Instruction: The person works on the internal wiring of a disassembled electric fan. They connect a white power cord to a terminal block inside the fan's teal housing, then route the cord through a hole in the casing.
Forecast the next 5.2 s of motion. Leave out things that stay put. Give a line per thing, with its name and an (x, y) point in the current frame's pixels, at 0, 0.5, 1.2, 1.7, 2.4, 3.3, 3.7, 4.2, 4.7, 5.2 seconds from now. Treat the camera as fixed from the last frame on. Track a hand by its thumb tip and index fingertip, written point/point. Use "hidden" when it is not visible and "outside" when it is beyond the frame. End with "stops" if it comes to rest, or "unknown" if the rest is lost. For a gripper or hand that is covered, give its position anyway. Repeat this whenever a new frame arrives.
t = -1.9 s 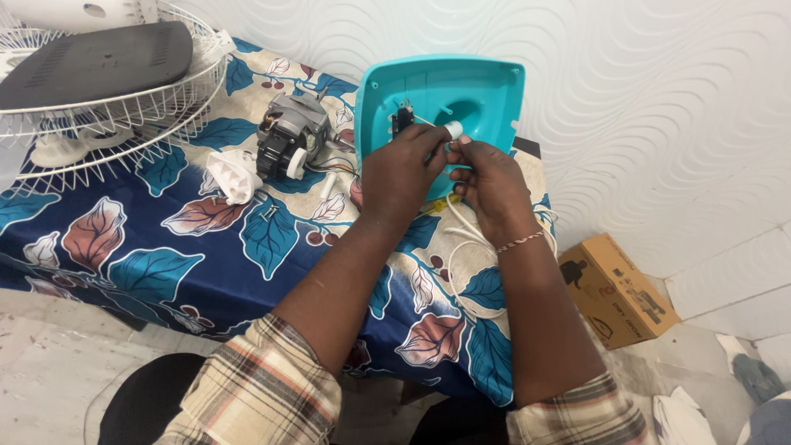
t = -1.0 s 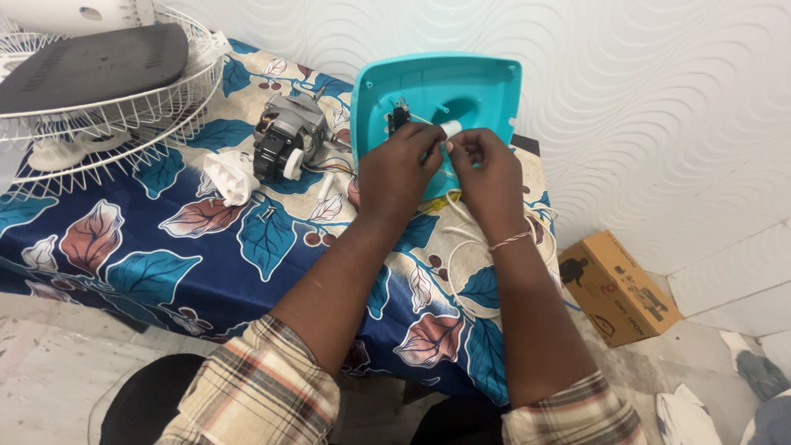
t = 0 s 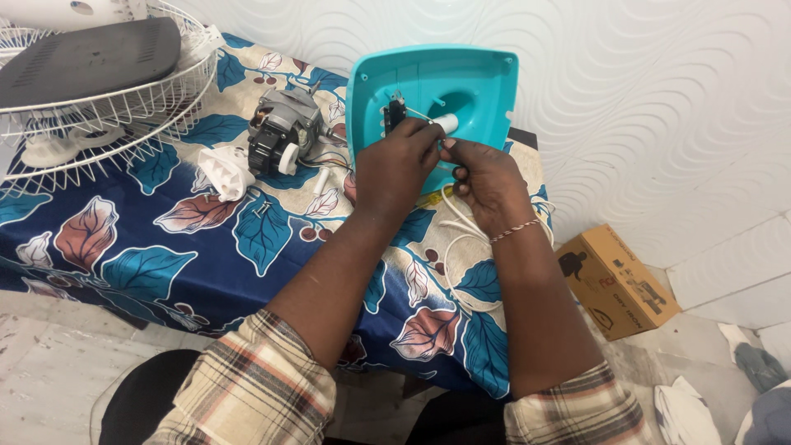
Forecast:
white cylindrical capacitor with leads: (446, 124) (446, 122) (445, 124) (445, 124) (446, 124) (445, 122) (443, 120) (439, 120) (435, 114) (432, 116)
thin yellow wire: hidden hidden hidden hidden hidden (477, 191) (477, 191) (477, 191) (468, 192) (501, 135)
left hand: (440, 146)/(444, 129) (438, 143)/(439, 132) (440, 147)/(442, 128) (438, 144)/(442, 127) (437, 147)/(441, 130) (435, 148)/(440, 136) (434, 148)/(443, 130) (423, 139)/(437, 122) (400, 118)/(409, 90) (419, 125)/(420, 110)
right hand: (452, 144)/(448, 146) (446, 140)/(444, 140) (451, 136)/(444, 147) (451, 137)/(443, 143) (454, 140)/(453, 135) (488, 140)/(502, 141) (512, 153)/(515, 157) (514, 175)/(509, 180) (485, 225)/(481, 215) (535, 127)/(540, 129)

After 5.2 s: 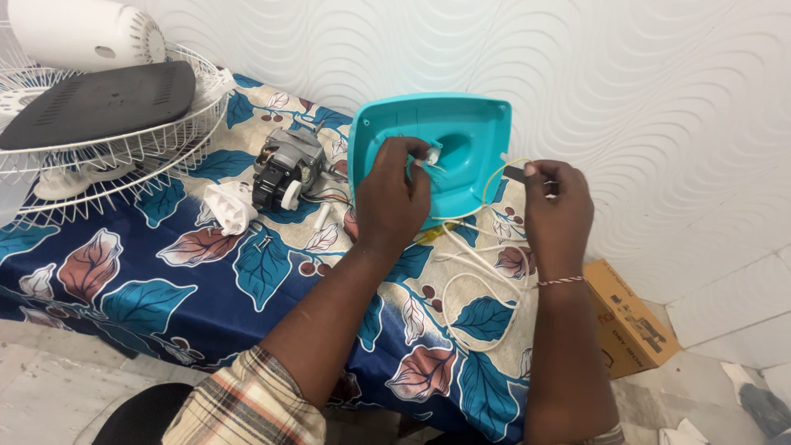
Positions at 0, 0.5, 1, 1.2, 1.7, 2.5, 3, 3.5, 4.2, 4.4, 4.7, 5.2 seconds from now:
white cylindrical capacitor with leads: (431, 156) (431, 157) (431, 157) (431, 157) (431, 157) (433, 160) (441, 176) (433, 193) (422, 216) (419, 218) (416, 221) (409, 226)
thin yellow wire: (497, 174) (510, 151) (494, 177) (477, 187) hidden hidden hidden hidden hidden hidden hidden hidden
left hand: (418, 165)/(420, 151) (470, 195)/(462, 191) (474, 208)/(468, 205) (436, 164)/(431, 169) (428, 196)/(415, 213) (412, 207)/(412, 212) (435, 197)/(425, 195) (440, 187)/(435, 190) (431, 196)/(430, 189) (424, 195)/(423, 183) (417, 197)/(419, 185) (431, 202)/(425, 195)
right hand: (529, 167)/(534, 168) (544, 159)/(544, 155) (530, 176)/(523, 165) (494, 179)/(487, 169) (441, 185)/(436, 172) (437, 185)/(439, 179) (462, 179)/(459, 175) (455, 185)/(447, 176) (435, 194)/(433, 185) (434, 194)/(433, 185) (431, 200)/(428, 190) (440, 195)/(441, 178)

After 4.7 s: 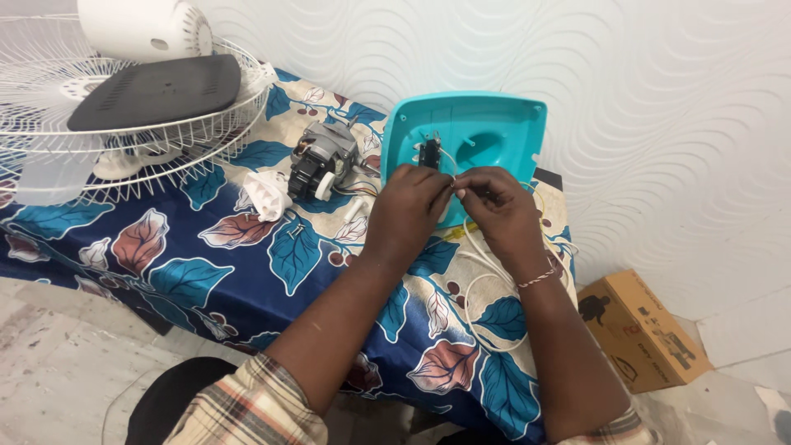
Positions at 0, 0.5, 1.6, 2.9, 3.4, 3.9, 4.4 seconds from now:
white cylindrical capacitor with leads: (446, 214) (440, 219) (454, 239) (450, 239) (451, 239) (450, 239) (437, 239)
left hand: (449, 191)/(451, 179) (462, 195)/(457, 189) (469, 198)/(467, 188) (469, 200)/(460, 197) (471, 201)/(464, 195) stops
right hand: (461, 194)/(459, 184) (471, 190)/(472, 172) (484, 195)/(477, 196) (473, 200)/(483, 197) (477, 201)/(483, 195) stops

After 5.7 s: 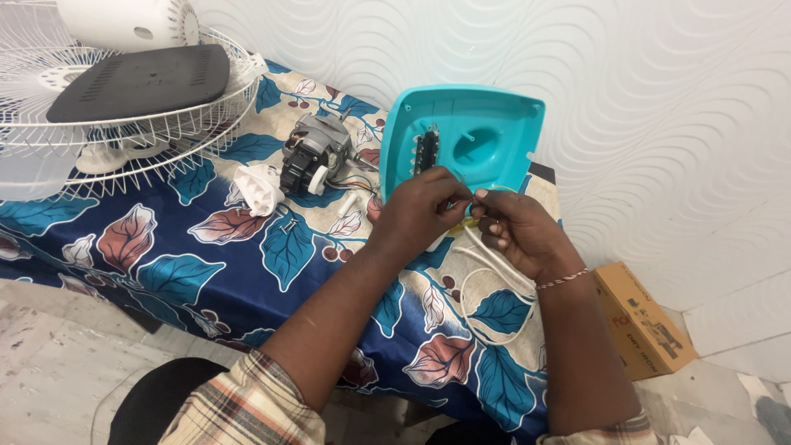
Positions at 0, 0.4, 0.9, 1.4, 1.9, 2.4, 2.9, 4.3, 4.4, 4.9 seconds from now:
left hand: (466, 203)/(467, 195) (467, 193)/(467, 190) (462, 200)/(460, 192) (465, 204)/(465, 195) (465, 207)/(466, 198) (457, 188)/(458, 187) (459, 196)/(458, 185) (460, 201)/(459, 191) (460, 203)/(458, 192) (461, 196)/(458, 190)
right hand: (486, 194)/(482, 203) (477, 189)/(481, 187) (499, 186)/(491, 199) (485, 196)/(481, 205) (476, 201)/(475, 211) (470, 193)/(478, 185) (478, 185)/(472, 195) (479, 192)/(472, 203) (478, 194)/(471, 204) (462, 198)/(470, 195)

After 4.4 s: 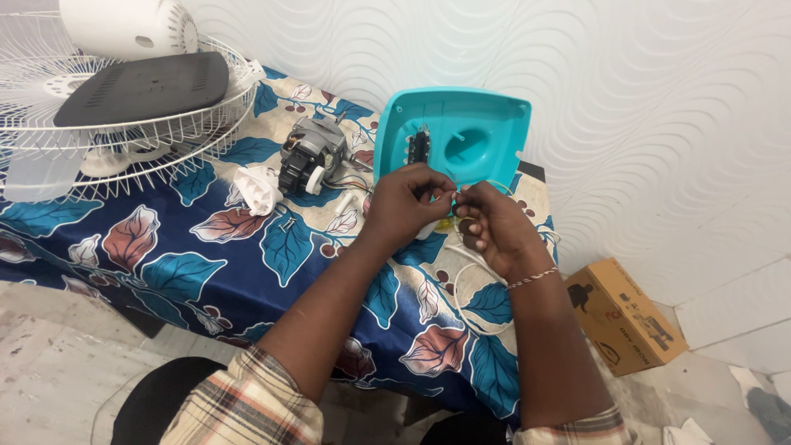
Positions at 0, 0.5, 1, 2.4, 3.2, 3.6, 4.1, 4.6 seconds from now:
white cylindrical capacitor with leads: (426, 229) (425, 232) (422, 239) (425, 238) (424, 240) (427, 238) (414, 252) (419, 241)
thin yellow wire: (492, 183) (500, 186) (508, 189) hidden (480, 186) (475, 196) (468, 209) (462, 222)
left hand: (452, 200)/(449, 189) (452, 193)/(449, 187) (436, 184)/(438, 191) (450, 198)/(449, 191) (450, 204)/(447, 193) (449, 198)/(449, 192) (434, 197)/(441, 206) (441, 191)/(439, 199)
right hand: (468, 191)/(462, 201) (453, 195)/(460, 193) (448, 189)/(458, 182) (460, 194)/(467, 187) (465, 193)/(462, 205) (457, 196)/(460, 193) (450, 198)/(452, 189) (472, 188)/(463, 192)

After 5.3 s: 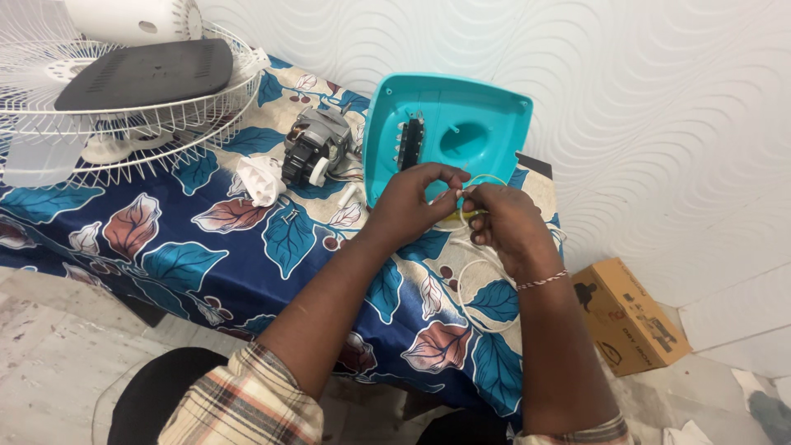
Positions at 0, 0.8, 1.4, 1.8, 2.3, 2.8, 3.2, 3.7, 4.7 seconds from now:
thin yellow wire: (484, 176) (479, 178) (475, 180) (476, 180) (475, 179) (480, 178) (477, 181) (478, 183) (498, 129)
left hand: (457, 196)/(456, 187) (445, 187)/(455, 189) (444, 183)/(450, 181) (431, 161)/(435, 163) (442, 174)/(435, 160) (444, 174)/(442, 163) (446, 178)/(444, 166) stops
right hand: (475, 189)/(465, 199) (453, 193)/(462, 179) (498, 185)/(503, 189) (514, 185)/(521, 190) (513, 202)/(518, 192) (513, 197)/(520, 183) (511, 225)/(478, 212) (490, 212)/(479, 199) (533, 158)/(533, 163)

